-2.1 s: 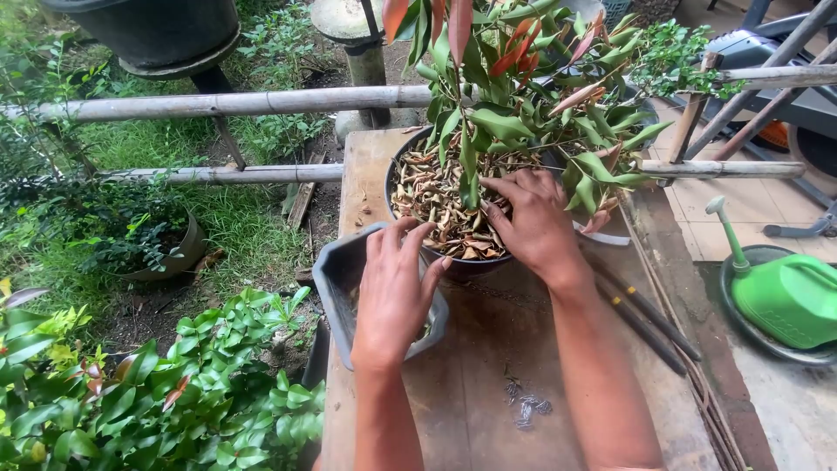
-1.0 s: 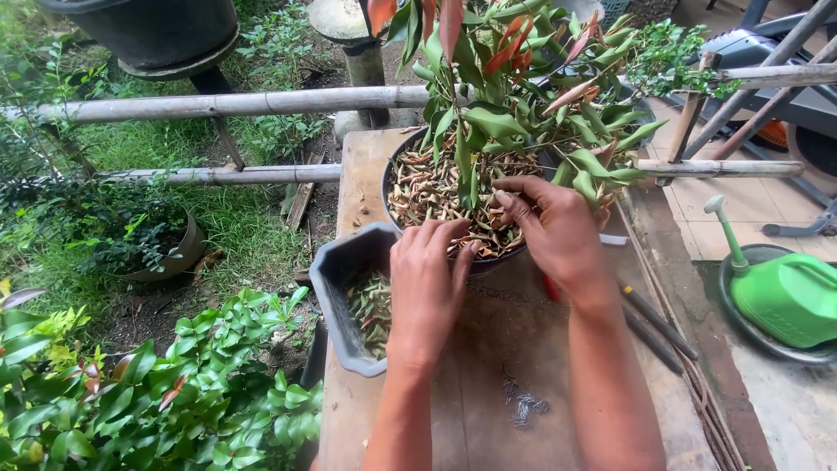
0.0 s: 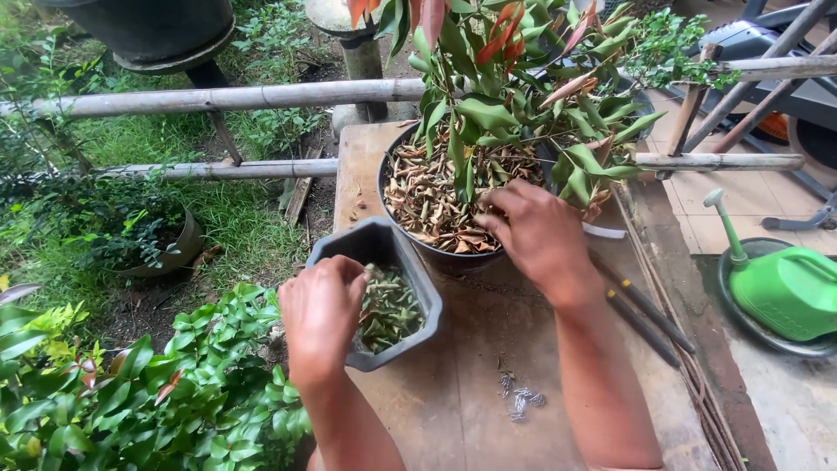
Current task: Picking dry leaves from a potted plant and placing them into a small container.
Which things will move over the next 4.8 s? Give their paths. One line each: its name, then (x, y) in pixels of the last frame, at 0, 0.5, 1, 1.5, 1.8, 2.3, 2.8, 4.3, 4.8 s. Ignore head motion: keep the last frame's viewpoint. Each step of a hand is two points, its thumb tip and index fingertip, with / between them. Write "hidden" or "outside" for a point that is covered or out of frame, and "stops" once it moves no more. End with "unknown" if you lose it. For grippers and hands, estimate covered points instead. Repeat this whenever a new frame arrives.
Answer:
pale rolled dry leaf: hidden (496, 196) (452, 221) hidden hidden hidden hidden hidden hidden
pale green dry leaf: hidden hidden hidden hidden hidden hidden (504, 193) (382, 267) hidden
left hand: (368, 277)/(362, 276) (442, 244)/(439, 227) (439, 238)/(440, 234) (359, 273)/(351, 261) (400, 247)/(389, 224) (444, 257)/(432, 228) (446, 249)/(437, 229) (384, 276)/(380, 273) (414, 276)/(399, 247)
right hand: (482, 223)/(488, 209) (494, 194)/(495, 199) (452, 218)/(455, 218) (401, 255)/(393, 252) (495, 225)/(500, 198) (509, 193)/(507, 170) (507, 199)/(509, 190) (478, 227)/(482, 194) (491, 211)/(490, 193)

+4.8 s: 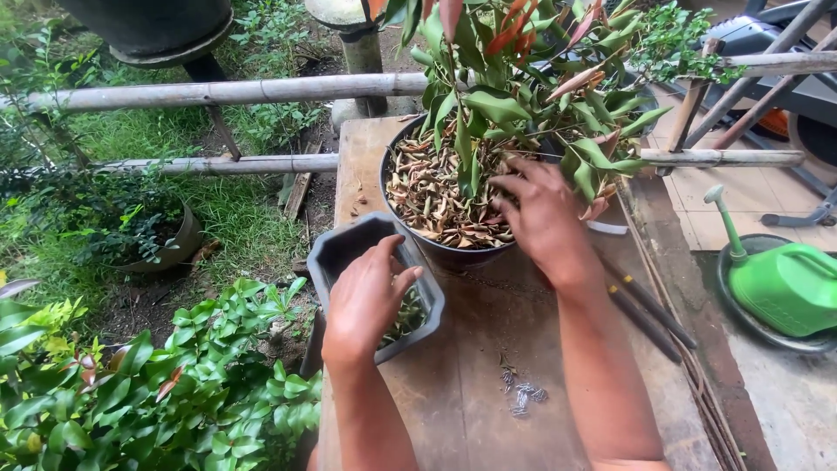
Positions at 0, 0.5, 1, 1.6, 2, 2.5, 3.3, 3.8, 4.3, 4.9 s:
small curled dry leaf: hidden hidden (517, 195) (507, 183) (466, 239) hidden hidden hidden hidden hidden
rolled green dry leaf: hidden hidden hidden hidden hidden hidden hidden (511, 188) (482, 200) (446, 239)
left hand: (417, 270)/(401, 242) (421, 268)/(401, 239) (425, 268)/(403, 239) (428, 257)/(421, 246) (463, 249)/(462, 241) (386, 271)/(381, 257) (435, 275)/(414, 245) (435, 265)/(423, 237) (469, 240)/(457, 204) (447, 246)/(434, 238)
right hand: (493, 205)/(493, 187) (510, 194)/(498, 174) (517, 200)/(510, 185) (500, 181)/(511, 187) (466, 226)/(462, 236) (525, 204)/(514, 183) (517, 192)/(505, 179) (511, 194)/(500, 183) (495, 199)/(483, 189) (480, 226)/(464, 216)

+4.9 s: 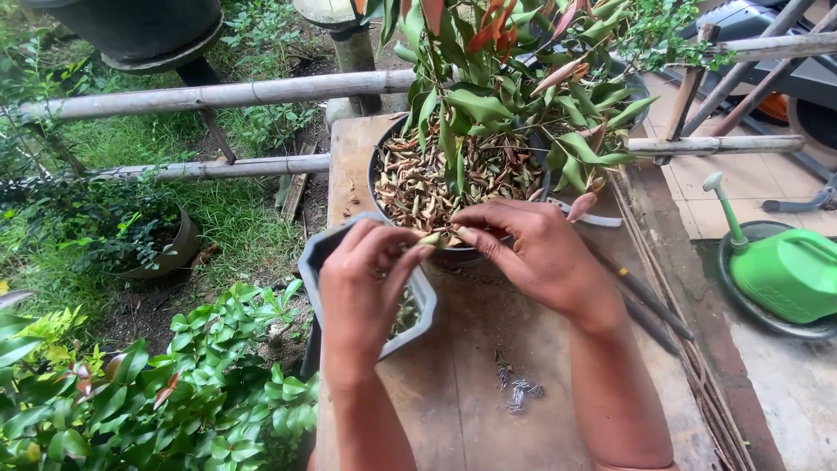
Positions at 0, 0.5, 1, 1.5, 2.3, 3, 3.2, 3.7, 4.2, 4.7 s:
rolled green dry leaf: (433, 239) (372, 283) hidden hidden hidden hidden hidden hidden hidden hidden
pale curled dry leaf: hidden hidden hidden hidden hidden (466, 199) (435, 215) (346, 243) hidden hidden
left hand: (434, 246)/(421, 239) (373, 285)/(364, 285) (401, 273)/(377, 243) (410, 273)/(389, 242) (416, 272)/(393, 239) (425, 255)/(412, 226) (436, 240)/(426, 222) (341, 248)/(342, 245) (379, 259)/(361, 236) (396, 261)/(377, 229)
right hand: (467, 225)/(450, 216) (500, 215)/(495, 186) (496, 195)/(482, 175) (502, 187)/(494, 177) (520, 200)/(484, 156) (480, 205)/(465, 187) (454, 222)/(434, 187) (394, 261)/(371, 219) (511, 206)/(506, 182) (530, 176)/(524, 162)

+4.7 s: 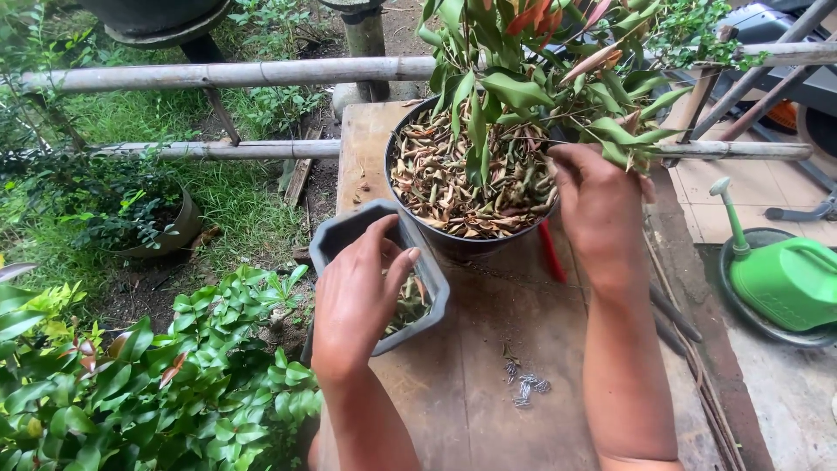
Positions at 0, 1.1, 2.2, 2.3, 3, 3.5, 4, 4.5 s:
narrow green dry leaf: hidden hidden hidden hidden (514, 173) (485, 205) hidden hidden
left hand: (414, 251)/(394, 218) (354, 255)/(362, 253) (416, 258)/(397, 224) (418, 259)/(397, 224) (463, 238)/(461, 215) (476, 215)/(477, 205) (348, 257)/(349, 249) (350, 232)/(344, 223)
right hand: (551, 171)/(545, 157) (563, 198)/(539, 173) (519, 196)/(518, 187) (519, 203)/(520, 194) (509, 169)/(513, 170) (480, 191)/(482, 195) (383, 269)/(388, 264) (377, 283)/(368, 265)

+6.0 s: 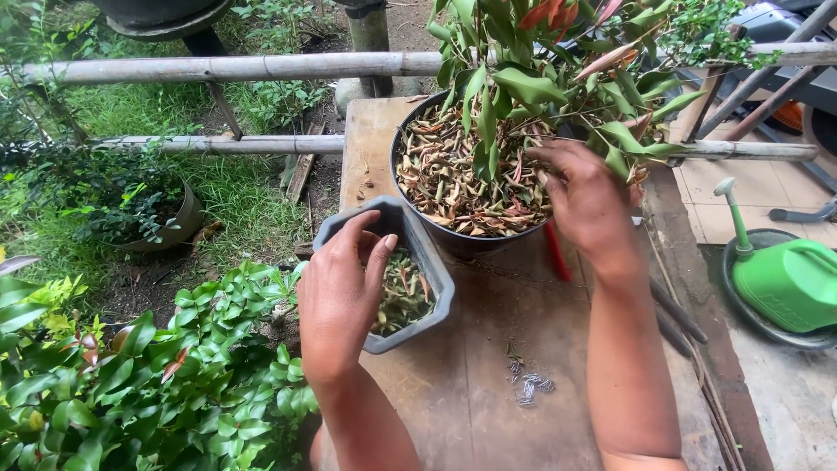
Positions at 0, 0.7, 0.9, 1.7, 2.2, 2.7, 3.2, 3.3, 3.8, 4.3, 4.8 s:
long tan dry leaf: hidden hidden hidden hidden (536, 163) (459, 243) (386, 255) hidden hidden hidden hidden
left hand: (392, 235)/(379, 215) (399, 237)/(385, 214) (446, 253)/(439, 223) (405, 260)/(384, 233) (433, 255)/(416, 220) (455, 244)/(452, 213) (374, 263)/(372, 257) (380, 261)/(373, 250) (405, 260)/(383, 226) (412, 258)/(389, 225) (442, 248)/(428, 211)
right hand: (541, 175)/(527, 158) (531, 185)/(531, 180) (498, 234)/(490, 225) (527, 178)/(525, 160) (532, 162)/(528, 157) (480, 242)/(472, 229) (556, 183)/(537, 169) (554, 186)/(541, 172) (546, 183)/(530, 166) (545, 183)/(534, 165) (541, 168)/(541, 164)

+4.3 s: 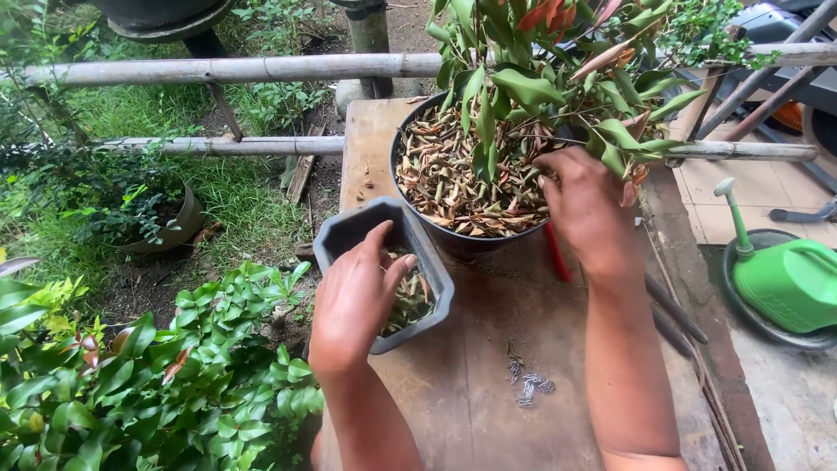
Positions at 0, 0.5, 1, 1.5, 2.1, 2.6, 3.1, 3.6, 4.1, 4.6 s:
rolled green dry leaf: hidden (531, 160) (449, 233) hidden hidden hidden hidden hidden hidden hidden
left hand: (410, 259)/(388, 226) (440, 249)/(425, 212) (449, 244)/(447, 220) (403, 248)/(383, 216) (451, 243)/(447, 196) (447, 222)/(443, 217) (369, 252)/(370, 246) (425, 229)/(424, 210) (477, 241)/(471, 223) (453, 238)/(459, 219)
right hand: (543, 183)/(532, 166) (538, 168)/(538, 164) (461, 232)/(452, 222) (413, 244)/(421, 202) (500, 225)/(496, 201) (460, 235)/(463, 218) (526, 208)/(532, 188) (542, 174)/(538, 157) (524, 194)/(525, 173) (507, 215)/(510, 194)

